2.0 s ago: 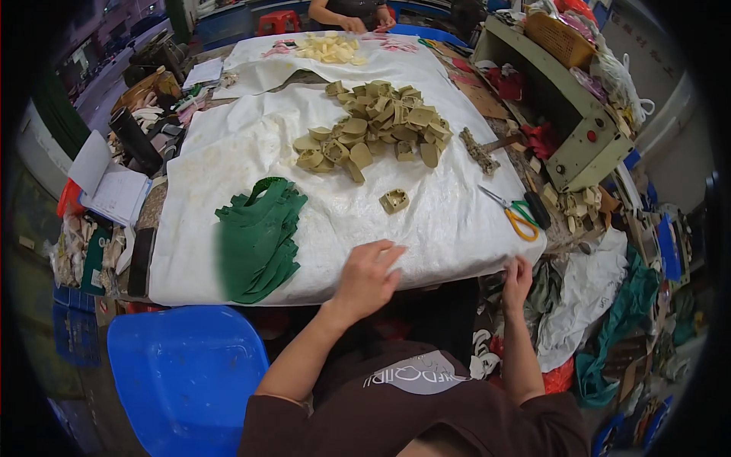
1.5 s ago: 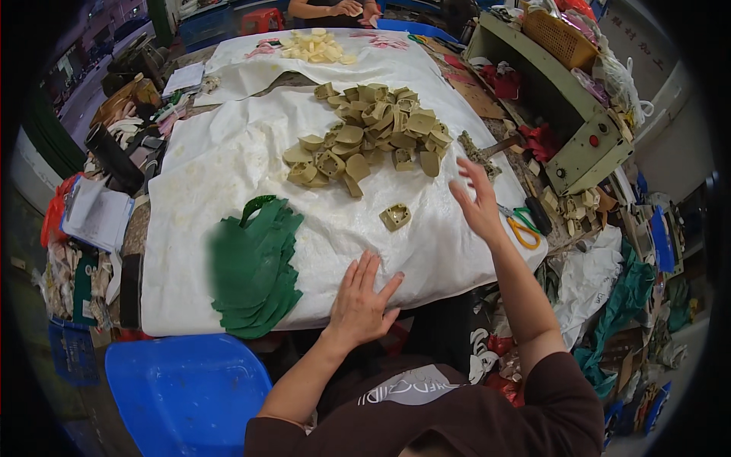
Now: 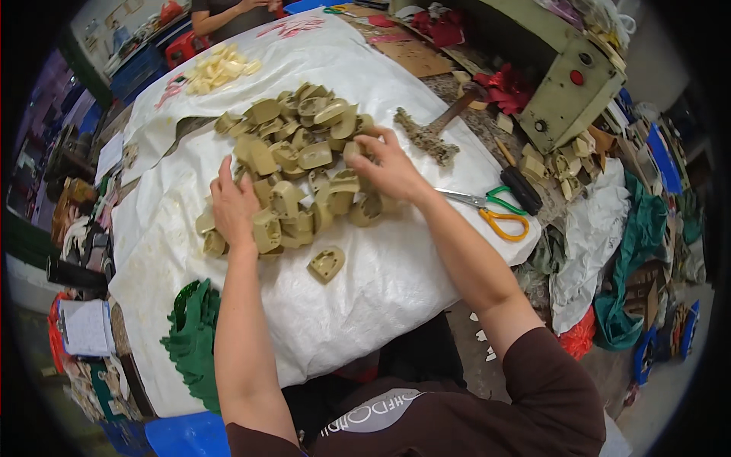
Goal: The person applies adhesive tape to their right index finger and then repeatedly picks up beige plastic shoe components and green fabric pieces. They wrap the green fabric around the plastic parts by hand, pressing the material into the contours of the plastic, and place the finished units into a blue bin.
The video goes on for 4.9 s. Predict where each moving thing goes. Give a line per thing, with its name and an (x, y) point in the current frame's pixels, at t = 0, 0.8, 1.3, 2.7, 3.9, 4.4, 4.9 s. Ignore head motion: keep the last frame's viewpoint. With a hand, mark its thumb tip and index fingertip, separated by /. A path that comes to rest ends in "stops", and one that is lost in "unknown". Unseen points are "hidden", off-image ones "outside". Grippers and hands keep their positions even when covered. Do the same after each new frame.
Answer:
roll of beige masking tape: (474, 97) (474, 97) (474, 97) (437, 275) (313, 328) (314, 335) (314, 339)
left hand: (242, 177)/(229, 160) (274, 184)/(254, 158) (257, 178)/(245, 158) (363, 296)/(362, 241) (332, 351)/(318, 351) (333, 355)/(324, 354) (335, 358)/(325, 356)
right hand: (345, 159)/(356, 137) (333, 127)/(341, 102) (326, 222)/(328, 199) (486, 249)/(466, 244) (350, 346)/(345, 325) (344, 346)/(344, 341) (344, 348)/(343, 343)

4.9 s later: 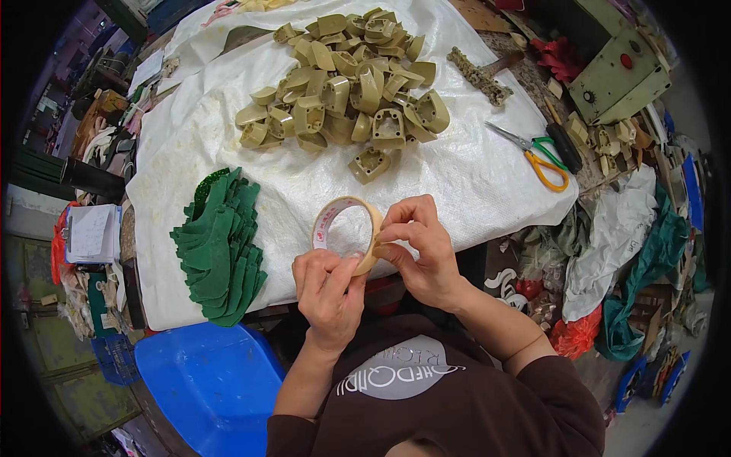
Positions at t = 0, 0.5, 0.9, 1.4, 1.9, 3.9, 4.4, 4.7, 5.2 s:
roll of beige masking tape: (347, 235) (334, 230) (375, 243) (313, 228) (321, 214) (536, 59) (538, 66) stops
strip of beige masking tape: hidden hidden hidden (389, 224) (413, 216) (557, 120) (538, 151) (500, 207) (417, 231)
left hand: (364, 266)/(357, 256) (350, 262)/(342, 246) (388, 292)/(376, 264) (351, 248)/(354, 207) (348, 234)/(355, 212) (449, 187)/(446, 143) (408, 206)/(407, 179) (462, 205)/(440, 159) (407, 215)/(398, 220)
right hand: (379, 251)/(381, 240) (387, 268)/(393, 240) (398, 228)/(406, 221) (427, 210)/(436, 211) (467, 201)/(480, 202) (538, 72)/(547, 76) (539, 53)/(536, 60) (493, 195)/(472, 160) (478, 149)/(473, 129)

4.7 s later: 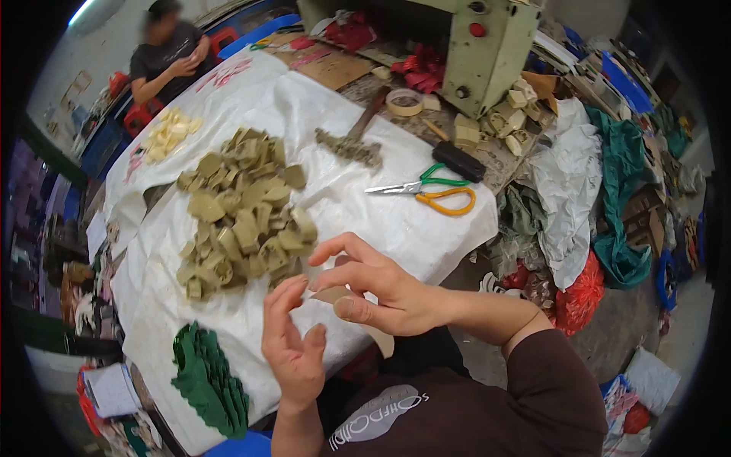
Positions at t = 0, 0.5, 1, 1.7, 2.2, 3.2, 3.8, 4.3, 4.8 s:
strip of beige masking tape: (356, 311) (320, 340) (317, 337) (283, 336) (313, 356) (334, 369) (321, 388) (322, 378) (323, 378)
shiny red fabric scrap: (420, 69) (420, 69) (428, 64) (498, 137) (532, 322) (468, 342) stops
left hand: (325, 323)/(303, 285) (302, 335)/(305, 335) (307, 336)/(308, 338) (285, 336)/(277, 336) (316, 341)/(279, 305) (337, 377)/(304, 347) (334, 388)/(304, 346) (318, 380)/(336, 375) (337, 393)/(330, 385)
right hand: (343, 306)/(318, 284) (347, 245)/(336, 227) (417, 91)/(403, 70) (525, 121)/(525, 88) (540, 322)/(557, 306) (329, 353)/(310, 352) (314, 398)/(290, 350) (333, 415)/(296, 342) (324, 387)/(295, 320)

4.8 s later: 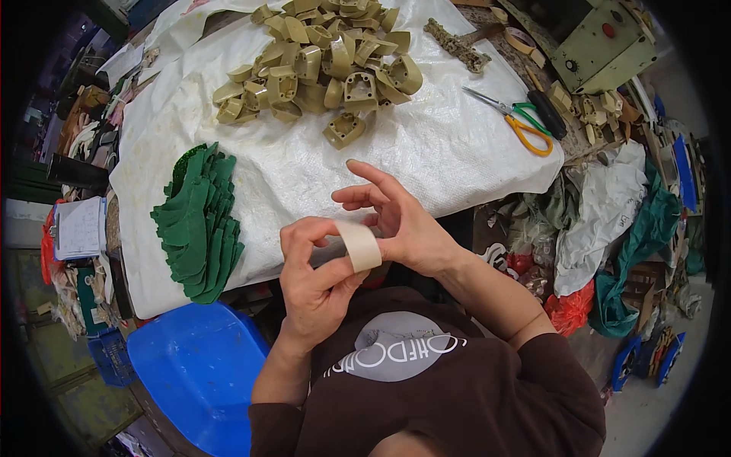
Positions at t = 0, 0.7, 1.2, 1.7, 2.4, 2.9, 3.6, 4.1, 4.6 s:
strip of beige masking tape: (360, 244) (366, 259) (378, 249) (378, 234) (373, 230) (378, 226) (385, 221) (345, 251) (215, 226)
left hand: (368, 270)/(370, 253) (355, 245)/(378, 254) (374, 255)/(382, 237) (375, 265)/(389, 246) (395, 230)/(395, 204) (378, 208)/(390, 237) (276, 181)/(346, 151) (357, 248)/(360, 217) (234, 252)/(197, 220)
right hand: (355, 257)/(350, 167) (368, 258)/(368, 176) (366, 263)/(362, 165) (369, 235)/(361, 164) (368, 236)/(362, 164) (375, 234)/(356, 168) (380, 208)/(333, 182) (338, 247)/(323, 203) (219, 217)/(201, 213)

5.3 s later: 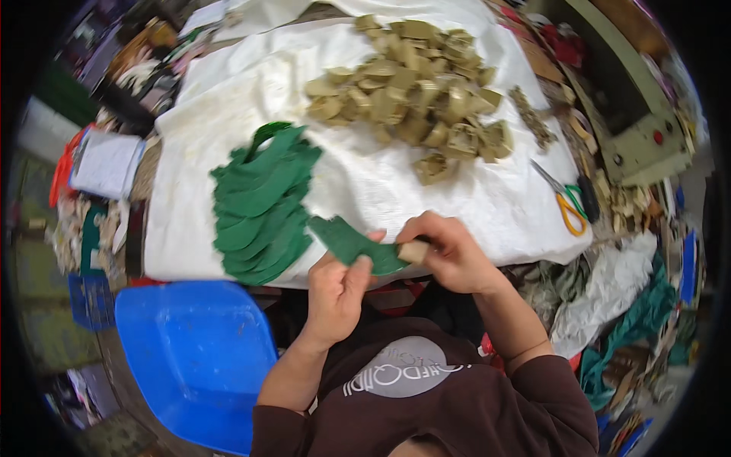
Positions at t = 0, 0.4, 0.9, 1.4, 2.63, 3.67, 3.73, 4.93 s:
strip of beige masking tape: (413, 251) (513, 157) (515, 192) (514, 224) hidden hidden hidden (456, 268)
green glitter fabric piece: (356, 246) (379, 218) (385, 214) (378, 213) (392, 246) (415, 241) (415, 238) (423, 241)
beige plastic shoe heel: hidden hidden (504, 175) (508, 206) (426, 262) (412, 250) (412, 248) (408, 267)
beige plastic shoe heel: hidden hidden (516, 162) (521, 184) stops
left hand: (363, 260)/(371, 242) (367, 218)/(377, 198) (374, 214)/(387, 193) (371, 216)/(393, 202) (383, 255)/(409, 227) (395, 265)/(397, 241) (396, 265)/(398, 238) (402, 277)/(405, 278)
right hand: (423, 249)/(401, 238) (515, 151)/(522, 125) (517, 175)/(521, 172) (523, 221)/(516, 203) (434, 257)/(442, 247) (429, 269)/(421, 251) (429, 267)/(421, 248) (446, 256)/(439, 239)

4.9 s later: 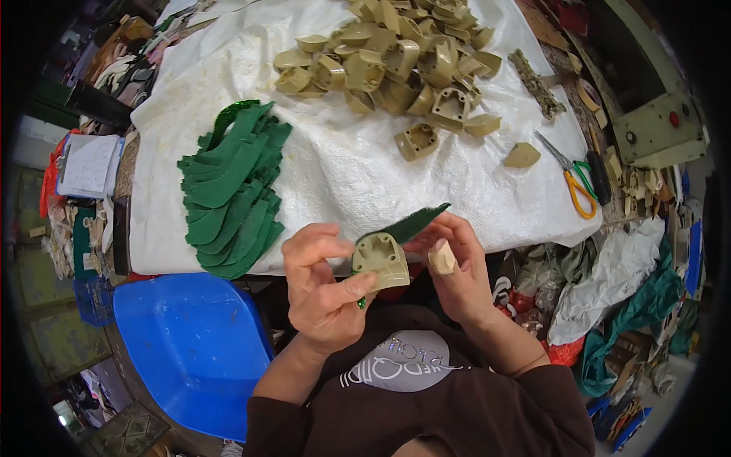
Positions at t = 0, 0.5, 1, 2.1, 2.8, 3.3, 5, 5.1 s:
strip of beige masking tape: (442, 257) (438, 268) (441, 236) (418, 267) (428, 263) (442, 271) (404, 271) (405, 266)
green glitter fabric piece: (400, 227) (400, 242) (405, 238) (399, 250) (409, 254) (418, 237) (397, 243) (397, 240)
beige plastic shoe heel: (380, 260) (404, 257) (395, 262) (396, 262) (408, 256) (419, 253) (398, 245) (398, 242)
left hand: (376, 271)/(373, 277) (390, 268)/(399, 261) (390, 271)/(390, 272) (396, 274)/(396, 275) (413, 265)/(396, 253) (419, 294)/(417, 273) (423, 274)/(366, 206) (432, 281)/(373, 212)
right hand: (429, 244)/(422, 223) (432, 261)/(409, 239) (442, 231)/(423, 229) (409, 267)/(389, 221) (413, 259)/(411, 247) (433, 274)/(419, 206) (401, 260)/(403, 219) (398, 265)/(400, 227)

